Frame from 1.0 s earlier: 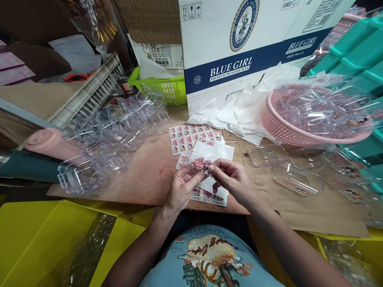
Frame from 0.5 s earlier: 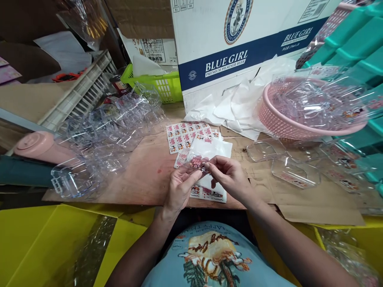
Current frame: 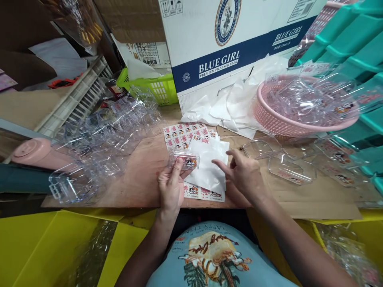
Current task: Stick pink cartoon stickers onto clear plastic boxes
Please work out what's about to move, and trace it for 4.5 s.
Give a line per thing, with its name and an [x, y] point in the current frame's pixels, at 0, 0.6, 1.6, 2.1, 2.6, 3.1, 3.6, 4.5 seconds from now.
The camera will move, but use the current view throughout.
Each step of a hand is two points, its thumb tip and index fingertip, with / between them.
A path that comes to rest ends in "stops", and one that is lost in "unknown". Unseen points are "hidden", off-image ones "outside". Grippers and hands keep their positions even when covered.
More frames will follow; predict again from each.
clear plastic box: [184, 162] [343, 149] hidden hidden hidden hidden hidden hidden
white sticker backing sheet: [208, 165] [208, 165] [210, 177] [207, 184] [195, 176] [184, 177] stops
pink cartoon sticker: [187, 163] [351, 148] hidden hidden hidden hidden hidden hidden
pink cartoon sticker: hidden hidden hidden [203, 147] [222, 127] [209, 139] [197, 122] [184, 109]
left hand: [187, 161]/[188, 163] [218, 168]/[214, 158] [207, 158]/[203, 154] [203, 150]/[206, 152] [195, 148]/[197, 148] [209, 144]/[211, 138] [164, 125]/[164, 104] [177, 142]/[184, 139]
right hand: [211, 162]/[220, 156] [341, 152]/[362, 133] [219, 145]/[216, 144] [203, 150]/[202, 150] [226, 126]/[223, 129] [221, 143]/[216, 141] [194, 147]/[195, 121] [194, 139]/[181, 112]

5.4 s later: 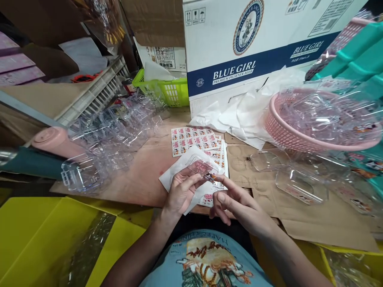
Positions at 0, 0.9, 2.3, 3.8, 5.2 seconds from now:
white sticker backing sheet: [188, 175] [188, 175] [188, 175] [208, 190] hidden
clear plastic box: [199, 171] [202, 169] [189, 165] [300, 193] hidden
pink cartoon sticker: [204, 173] [204, 169] [192, 166] [301, 198] hidden
left hand: [202, 175]/[200, 166] [202, 174]/[203, 165] [192, 167]/[188, 166] [198, 176]/[193, 173] [184, 154]/[187, 149]
right hand: [218, 195]/[207, 178] [215, 186]/[205, 176] unknown

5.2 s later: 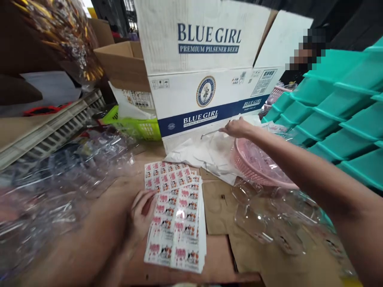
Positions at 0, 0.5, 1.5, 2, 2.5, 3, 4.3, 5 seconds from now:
pink cartoon sticker sheet: [168, 175] [163, 176] [178, 228] [174, 281] outside outside [150, 286] [158, 260]
left hand: [154, 200]/[157, 194] [159, 210]/[160, 203] outside outside outside outside [123, 260]/[130, 245] [142, 231]/[145, 222]
right hand: [218, 130]/[221, 130] [186, 185]/[183, 184] [202, 239]/[206, 218] [156, 274]/[159, 240] outside outside [131, 253]/[141, 233] [149, 225]/[145, 223]

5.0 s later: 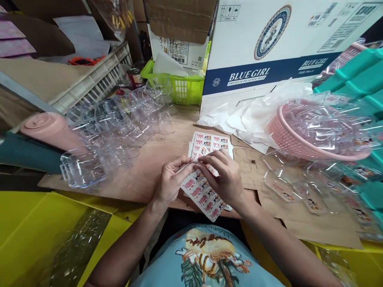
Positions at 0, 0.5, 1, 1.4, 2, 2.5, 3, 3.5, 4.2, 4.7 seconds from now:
pink cartoon sticker sheet: [205, 191] [209, 182] [205, 179] stops
clear plastic box: hidden hidden hidden hidden [113, 164] [116, 164] [160, 153] [168, 144] [200, 157] [209, 169]
clear plastic box: [81, 169] [81, 169] [81, 169] [81, 169] [110, 168] [114, 169] [154, 156] [162, 148] stops
pink cartoon sticker: [197, 161] [230, 141] [209, 144] [223, 116] [98, 140] [133, 114] [202, 109] [213, 111] [243, 131] [216, 171]
left hand: [197, 167]/[196, 163] [195, 158]/[195, 150] [210, 172]/[216, 157] [110, 173]/[44, 164] [126, 175]/[82, 160] [130, 171]/[87, 164] [159, 168]/[136, 154] [180, 156]/[190, 142] [203, 161]/[208, 155] [223, 180]/[221, 172]
right hand: [202, 163]/[199, 162] [241, 139]/[240, 145] [225, 147]/[219, 145] [219, 146]/[225, 122] [129, 167]/[104, 143] [132, 151]/[133, 116] [190, 133]/[202, 111] [208, 129]/[217, 112] [254, 167]/[251, 138] [264, 207]/[231, 177]

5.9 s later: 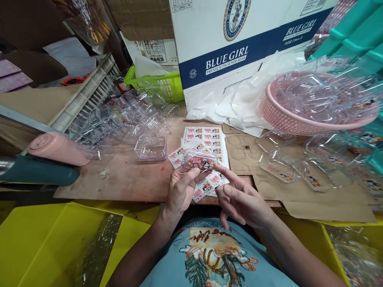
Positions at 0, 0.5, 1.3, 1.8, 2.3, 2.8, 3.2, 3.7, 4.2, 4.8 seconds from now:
pink cartoon sticker sheet: [197, 171] [197, 171] [193, 167] [203, 160] [206, 154] [212, 154] [213, 155] [211, 158] stops
clear plastic box: [200, 162] [198, 160] [278, 168] stops
pink cartoon sticker: [200, 163] [199, 166] [280, 174] stops
pink cartoon sticker: hidden hidden hidden hidden hidden hidden [196, 159] [219, 130] [203, 147] [139, 135]
left hand: [200, 168]/[200, 162] [217, 166]/[214, 164] [204, 173]/[199, 155] [197, 156]/[196, 150] [190, 161]/[194, 161] [191, 161]/[196, 160] [193, 161]/[199, 162] [191, 164]/[193, 158] [196, 152]/[199, 149] [163, 157]/[127, 143]
right hand: [224, 186]/[208, 164] [224, 182]/[230, 151] [197, 155]/[196, 139] [204, 145]/[201, 142] [191, 162]/[188, 160] [198, 156]/[199, 156] [198, 156]/[198, 160] [224, 130]/[221, 134] [214, 154]/[211, 148] [160, 158]/[145, 136]

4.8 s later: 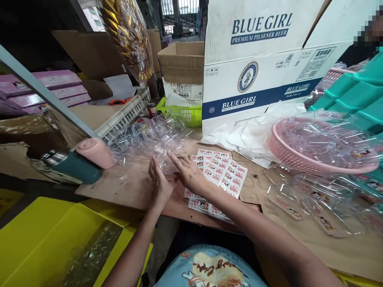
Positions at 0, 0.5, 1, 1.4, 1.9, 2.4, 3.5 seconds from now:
clear plastic box: [164, 165] [171, 169] [199, 180] [202, 187] stops
clear plastic box: [166, 167] [173, 172] [170, 164] stops
pink cartoon sticker: [166, 150] [190, 133] [217, 160] [209, 187] [208, 189] stops
left hand: [178, 172]/[153, 155] [186, 181]/[177, 159] [202, 181]/[200, 178] [207, 191]/[206, 181] [209, 192]/[208, 184] [209, 192]/[210, 185] [203, 185]/[205, 186]
right hand: [178, 172]/[171, 152] [197, 171]/[192, 142] [226, 199]/[219, 165] [224, 207]/[214, 189] [220, 205]/[210, 192] [218, 203]/[210, 192] [215, 199]/[209, 191]

